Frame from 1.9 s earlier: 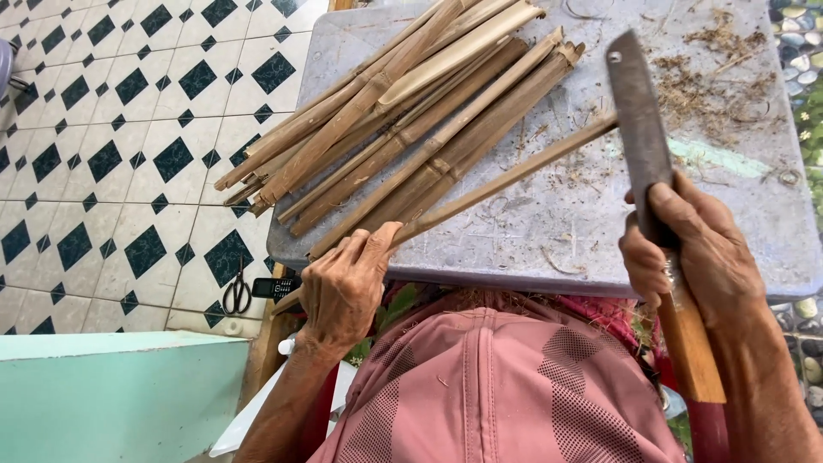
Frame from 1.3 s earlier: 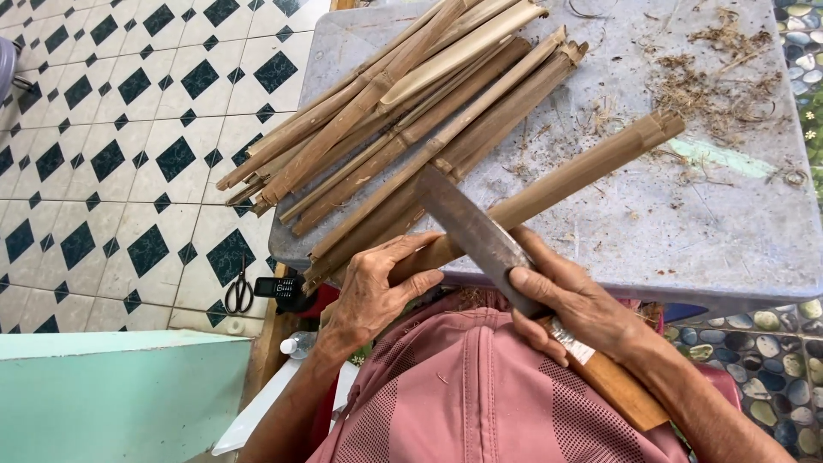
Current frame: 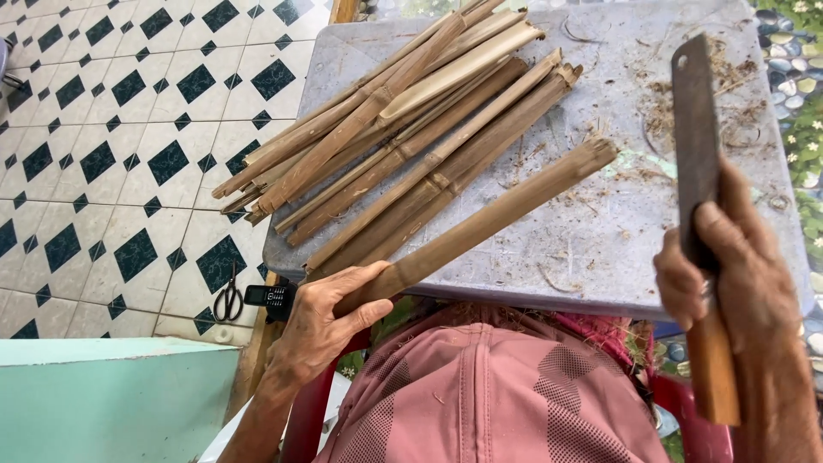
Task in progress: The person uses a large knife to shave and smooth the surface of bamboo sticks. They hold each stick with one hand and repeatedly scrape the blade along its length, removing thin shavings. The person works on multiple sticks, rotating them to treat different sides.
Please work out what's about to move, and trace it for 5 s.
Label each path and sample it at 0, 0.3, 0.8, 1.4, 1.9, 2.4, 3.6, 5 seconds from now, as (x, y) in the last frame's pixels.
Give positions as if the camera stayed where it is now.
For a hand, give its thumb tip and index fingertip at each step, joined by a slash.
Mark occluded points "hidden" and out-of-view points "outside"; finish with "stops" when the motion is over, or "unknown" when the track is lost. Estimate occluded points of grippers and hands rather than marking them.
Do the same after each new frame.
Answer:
large knife with wooden handle: (703, 231) (539, 306) (553, 288) (595, 259) (610, 262) (590, 268) (587, 271) (534, 311)
split bamboo stick: (450, 244) (488, 225) (467, 230) (473, 233) (478, 238) (481, 244) (419, 208) (527, 187)
left hand: (387, 308)/(383, 260) (425, 290)/(421, 249) (419, 270)/(411, 241) (414, 277)/(409, 250) (417, 288)/(412, 260) (420, 292)/(417, 263) (437, 238)/(446, 190) (436, 311)/(452, 290)
right hand: (702, 212)/(699, 143) (535, 288)/(526, 222) (546, 266)/(534, 208) (585, 250)/(592, 178) (604, 253)/(596, 187) (588, 255)/(563, 223) (578, 246)/(558, 208) (513, 296)/(521, 316)

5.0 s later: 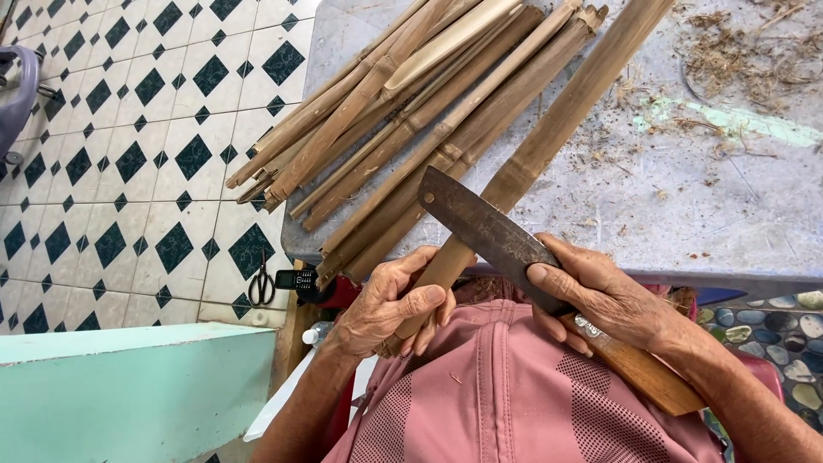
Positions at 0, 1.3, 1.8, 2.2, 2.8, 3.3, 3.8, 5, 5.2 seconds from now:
large knife with wooden handle: (550, 287) (603, 246) (665, 211) (655, 210) (567, 281) (669, 232) (597, 265) (630, 237) (551, 286)
split bamboo stick: (538, 152) (540, 170) (508, 204) (492, 210) (514, 183) (470, 209) (477, 208) (442, 218) (462, 207)
left hand: (444, 292)/(463, 269) (416, 291)/(423, 251) (394, 300)/(402, 268) (430, 291)/(424, 251) (440, 276)/(426, 229) (415, 296)/(403, 248) (409, 300)/(402, 247) (402, 292)/(384, 239) (417, 273)/(397, 226)
right hand: (526, 272)/(538, 292) (595, 230)/(576, 248) (661, 192)/(639, 160) (651, 192)/(632, 112) (562, 268)/(535, 196) (662, 215)/(652, 118) (586, 251)/(563, 177) (620, 220)/(596, 151) (532, 272)/(510, 249)

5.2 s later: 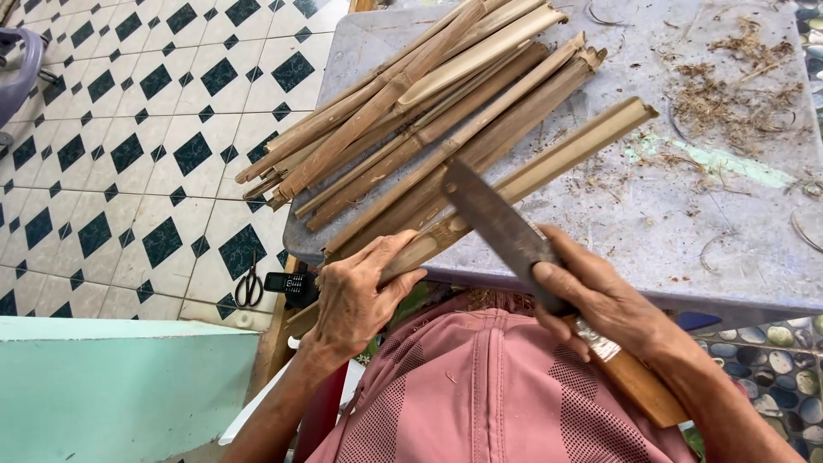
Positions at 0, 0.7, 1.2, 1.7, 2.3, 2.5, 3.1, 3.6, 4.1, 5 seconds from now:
large knife with wooden handle: (554, 291) (599, 259) (698, 219) (593, 248) (547, 294) (541, 300) (567, 272) (553, 284) (559, 276) (571, 277)
split bamboo stick: (473, 213) (480, 223) (447, 190) (523, 191) (542, 176) (552, 184) (553, 177) (579, 173) (559, 182) (537, 203)
left hand: (425, 272)/(410, 226) (426, 277)/(414, 235) (390, 271)/(372, 241) (463, 268)/(451, 221) (437, 264)/(431, 265) (445, 274)/(433, 272) (443, 274)/(435, 270) (450, 283)/(432, 285) (440, 285)/(431, 276) (429, 292)/(425, 279)
right hand: (537, 275)/(517, 255) (589, 239)/(568, 224) (691, 196)/(667, 174) (584, 233)/(577, 161) (536, 268)/(524, 279) (525, 284)/(502, 281) (553, 251)/(536, 262) (532, 267)/(544, 296) (541, 260)/(539, 272) (555, 261)/(555, 277)

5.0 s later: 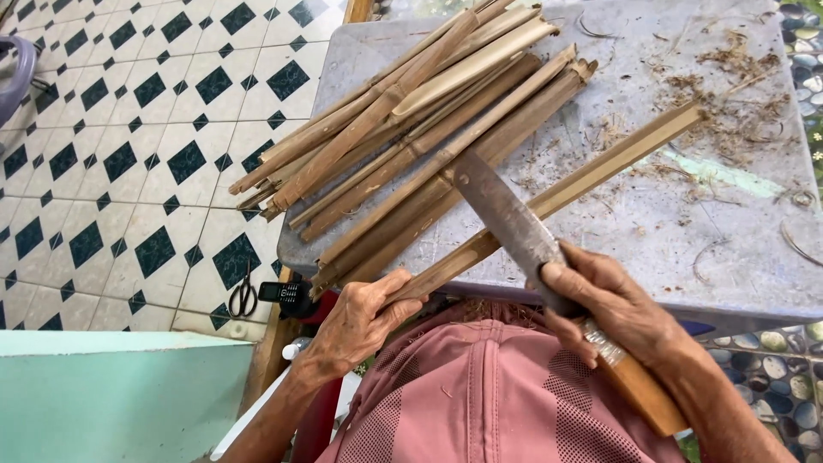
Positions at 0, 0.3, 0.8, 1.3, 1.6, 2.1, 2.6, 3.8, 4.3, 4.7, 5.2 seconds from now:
large knife with wooden handle: (562, 289) (611, 256) (717, 211) (548, 294) (623, 249) (587, 261) (527, 288) (573, 259) (523, 291) (508, 301) (532, 286)
split bamboo stick: (527, 215) (495, 239) (470, 201) (503, 193) (491, 213) (494, 204) (524, 188) (532, 188) (543, 194) (551, 188) (548, 188)
left hand: (422, 305)/(417, 292) (404, 314)/(405, 306) (371, 311)/(372, 294) (412, 272)/(413, 254) (396, 288)/(394, 260) (412, 280)/(399, 258) (429, 285)/(428, 245) (425, 299)/(421, 248) (431, 302)/(433, 252) stops
right hand: (546, 274)/(546, 290) (594, 236)/(594, 255) (713, 181)/(701, 194) (534, 273)/(521, 293) (613, 227)/(592, 238) (569, 239)/(570, 258) (520, 273)/(501, 279) (561, 243)/(557, 263) (505, 281)/(515, 299) (497, 295)/(491, 305) (521, 281)/(514, 294)

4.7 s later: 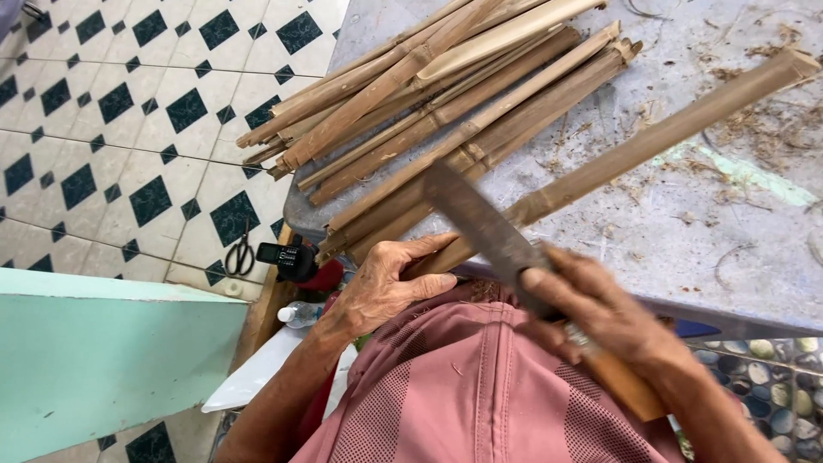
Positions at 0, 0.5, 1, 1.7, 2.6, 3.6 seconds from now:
large knife with wooden handle: (538, 288) (563, 275) (601, 258) (543, 284) (567, 269) (558, 278)
split bamboo stick: (598, 174) (595, 174) (566, 179) (604, 174) (584, 178) (578, 165)
left hand: (451, 283)/(457, 228) (451, 283)/(456, 230) (442, 280)/(447, 230) (459, 276)/(483, 228) (457, 273)/(482, 229) (445, 268)/(470, 227)
right hand: (527, 281)/(517, 291) (554, 269)/(542, 281) (593, 244)/(574, 252) (539, 282)/(518, 289) (557, 258)/(548, 270) (549, 268)/(532, 278)

